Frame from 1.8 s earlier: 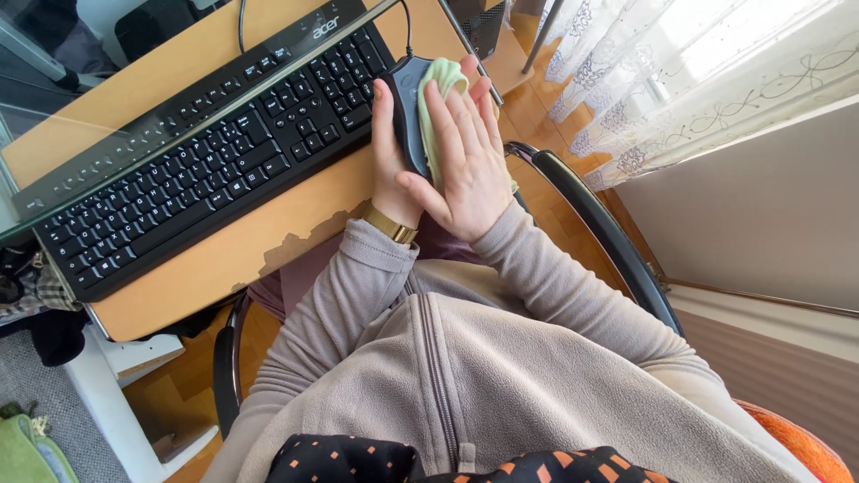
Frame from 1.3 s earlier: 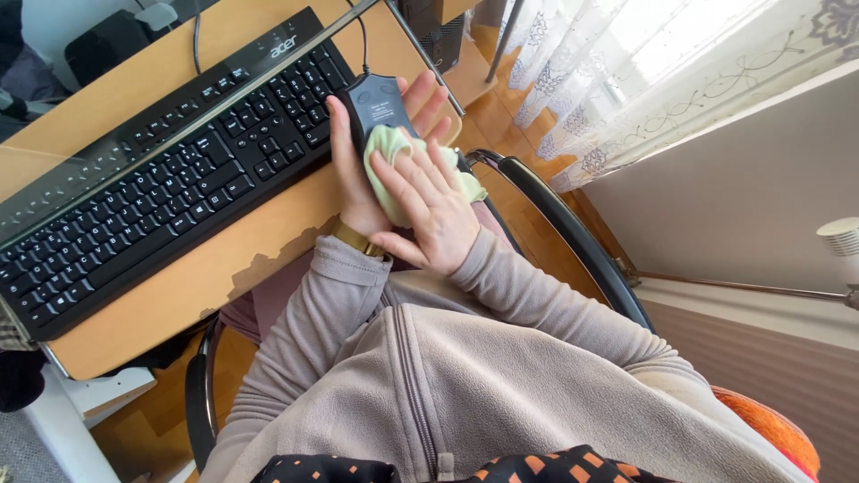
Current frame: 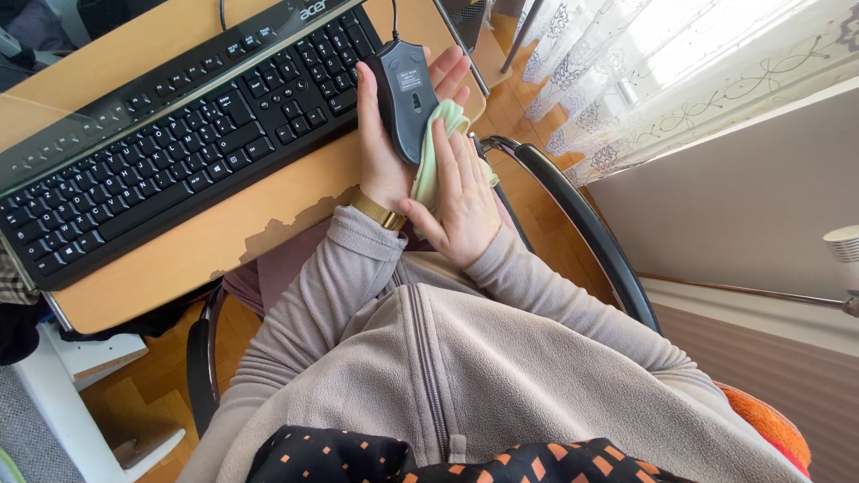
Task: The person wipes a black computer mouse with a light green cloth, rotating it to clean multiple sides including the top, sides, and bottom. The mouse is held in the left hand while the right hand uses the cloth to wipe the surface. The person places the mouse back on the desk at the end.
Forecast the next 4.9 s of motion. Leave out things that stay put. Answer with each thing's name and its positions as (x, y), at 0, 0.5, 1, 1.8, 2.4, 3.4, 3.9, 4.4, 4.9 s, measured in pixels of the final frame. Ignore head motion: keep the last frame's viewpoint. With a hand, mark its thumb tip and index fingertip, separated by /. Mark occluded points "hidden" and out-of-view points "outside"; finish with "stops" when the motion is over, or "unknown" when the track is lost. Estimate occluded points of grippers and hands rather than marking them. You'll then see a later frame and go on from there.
black wired computer mouse: (407, 101) (406, 93) (396, 97) (410, 80) (399, 93) (400, 96) (390, 101) (401, 100) (404, 91)
light green cloth: (442, 150) (406, 120) (427, 113) (414, 114) (431, 106) (401, 110) (419, 112) (432, 159) (405, 131)
left hand: (356, 69)/(430, 50) (363, 76)/(430, 54) (358, 68)/(442, 43) (369, 68)/(439, 45) (362, 61)/(446, 38) (356, 104)/(408, 60) (342, 78)/(427, 35) (349, 64)/(425, 59) (365, 81)/(417, 49)
right hand: (403, 201)/(438, 127) (371, 187)/(392, 103) (381, 159)/(425, 75) (375, 189)/(403, 99) (383, 160)/(430, 73) (360, 179)/(387, 82) (371, 155)/(415, 66) (394, 212)/(433, 130) (359, 198)/(381, 102)

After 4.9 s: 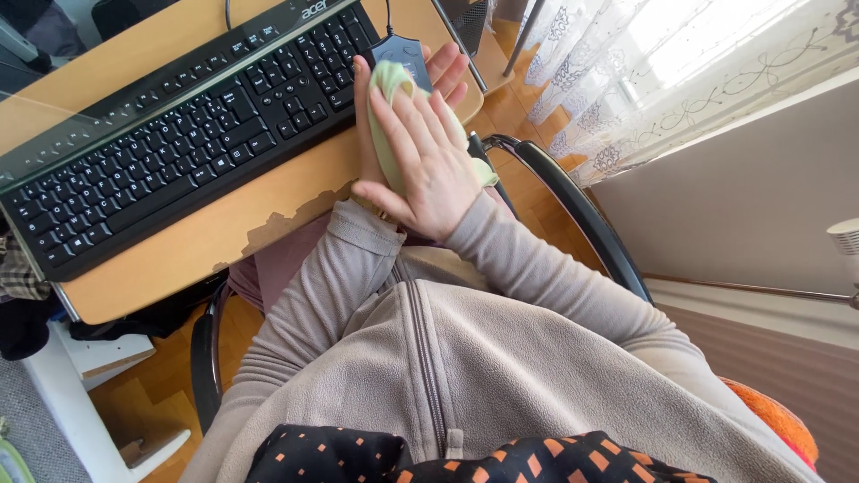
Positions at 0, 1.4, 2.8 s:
light green cloth: (400, 123) (442, 136) (451, 159)
left hand: (362, 76)/(412, 45) (352, 62)/(424, 50) (403, 77)/(397, 50)
right hand: (355, 189)/(376, 95) (442, 169)/(439, 113) (508, 117)/(494, 84)

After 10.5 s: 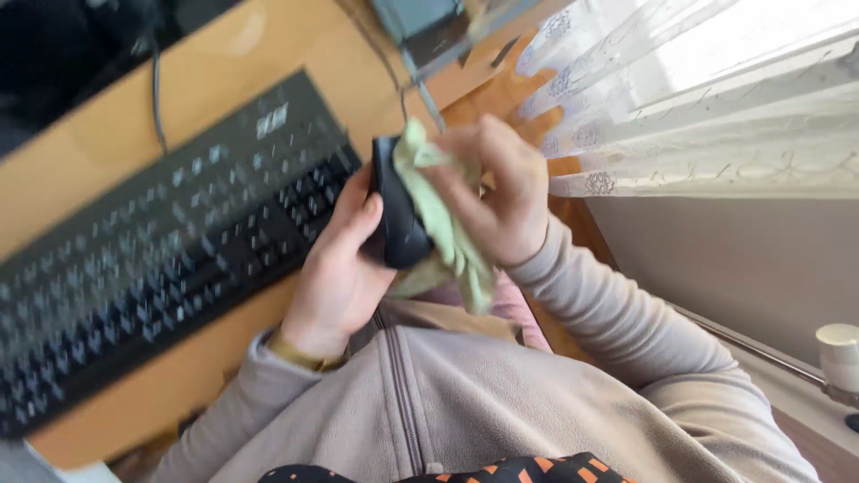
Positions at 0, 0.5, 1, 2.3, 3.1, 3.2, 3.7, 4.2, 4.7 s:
black wired computer mouse: (399, 204) (389, 174) (385, 173) (372, 186) (376, 201) (378, 207) (376, 203) (385, 233) (379, 220)
light green cloth: (440, 215) (411, 132) (403, 183) (395, 240) (385, 241) (379, 247) (390, 275) (400, 243) (377, 263)
left hand: (378, 198)/(393, 157) (373, 158)/(391, 120) (377, 180)/(375, 135) (344, 210)/(341, 173) (358, 224)/(357, 180) (349, 223)/(369, 190) (349, 223)/(351, 185) (369, 246)/(367, 192) (351, 238)/(379, 229)
right hand: (426, 159)/(439, 150) (406, 108)/(402, 80) (406, 173)/(401, 145) (399, 254)/(391, 230) (383, 242)/(384, 214) (381, 254)/(383, 230) (398, 281)/(390, 264) (374, 196)/(378, 182) (377, 262)/(374, 241)

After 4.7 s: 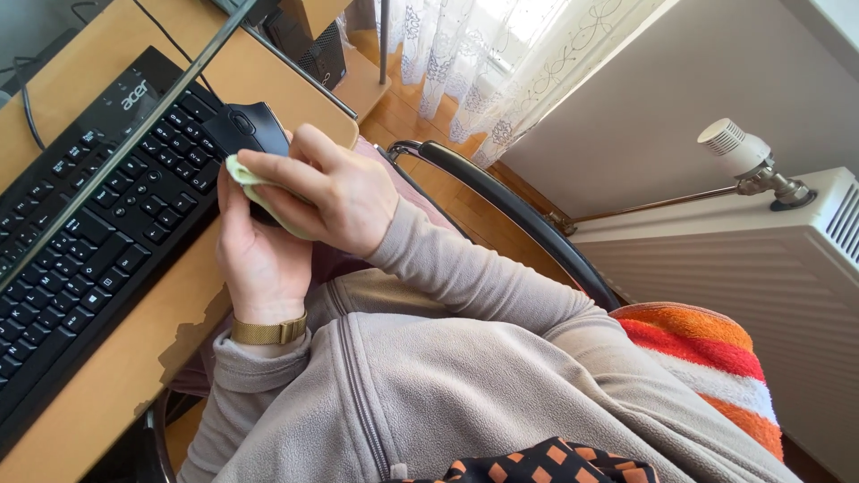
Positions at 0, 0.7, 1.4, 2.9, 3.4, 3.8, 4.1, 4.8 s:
black wired computer mouse: (255, 153) (259, 166) (258, 174) (271, 173) (272, 175) (268, 169) stops
light green cloth: (259, 189) (263, 183) (260, 180) (299, 166) (304, 173) (310, 190) stops
left hand: (231, 174)/(257, 161) (247, 176)/(230, 128) (243, 189)/(225, 150) (283, 197)/(244, 157) (284, 195)/(248, 156) (278, 190)/(241, 149) (273, 192)/(236, 151) (280, 190)/(246, 151)
right hand: (256, 185)/(243, 159) (232, 150)/(225, 126) (253, 161)/(236, 138) (290, 156)/(266, 133) (298, 162)/(269, 145) (314, 185)/(278, 169) (311, 190)/(273, 174) (314, 181)/(276, 164)

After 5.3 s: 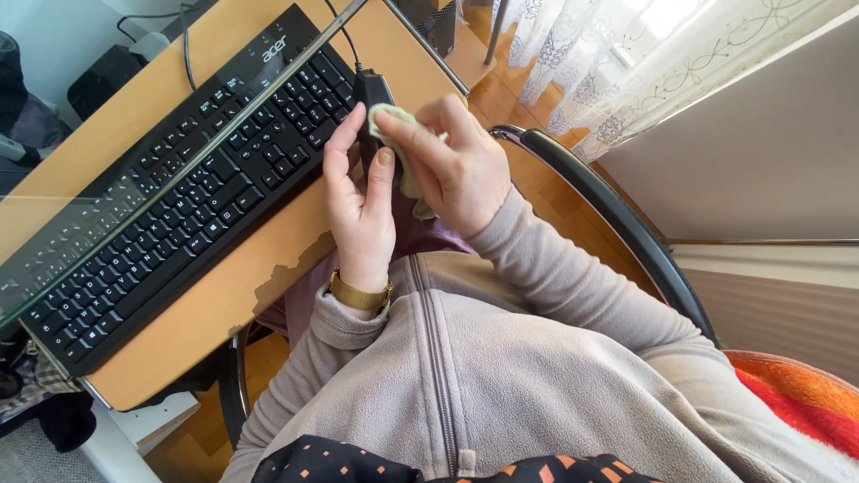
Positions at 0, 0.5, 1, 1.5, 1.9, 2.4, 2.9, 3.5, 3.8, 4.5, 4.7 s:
black wired computer mouse: (374, 125) (366, 119) (355, 118) (348, 124) (348, 128) (350, 124) (351, 126) (337, 123) (329, 124) stops
light green cloth: (405, 148) (379, 154) (393, 178) (388, 153) (390, 152) (397, 146) (377, 126) (373, 145) (368, 153) (370, 147) (371, 159)
left hand: (382, 154)/(357, 112) (333, 140)/(334, 97) (329, 130)/(345, 107) (312, 126)/(323, 101) (348, 140)/(340, 105) (357, 140)/(343, 101) (348, 130)/(329, 105) (339, 135)/(317, 108) (332, 141)/(308, 111) (338, 135)/(309, 105) (332, 134)/(308, 105)
right hand: (404, 141)/(385, 113) (382, 174)/(364, 145) (396, 195)/(364, 183) (384, 147)/(375, 111) (385, 123)/(377, 94) (397, 115)/(384, 83) (386, 132)/(371, 95) (371, 159)/(353, 111) (364, 173)/(348, 120) (363, 158)/(358, 93) (358, 176)/(350, 113)

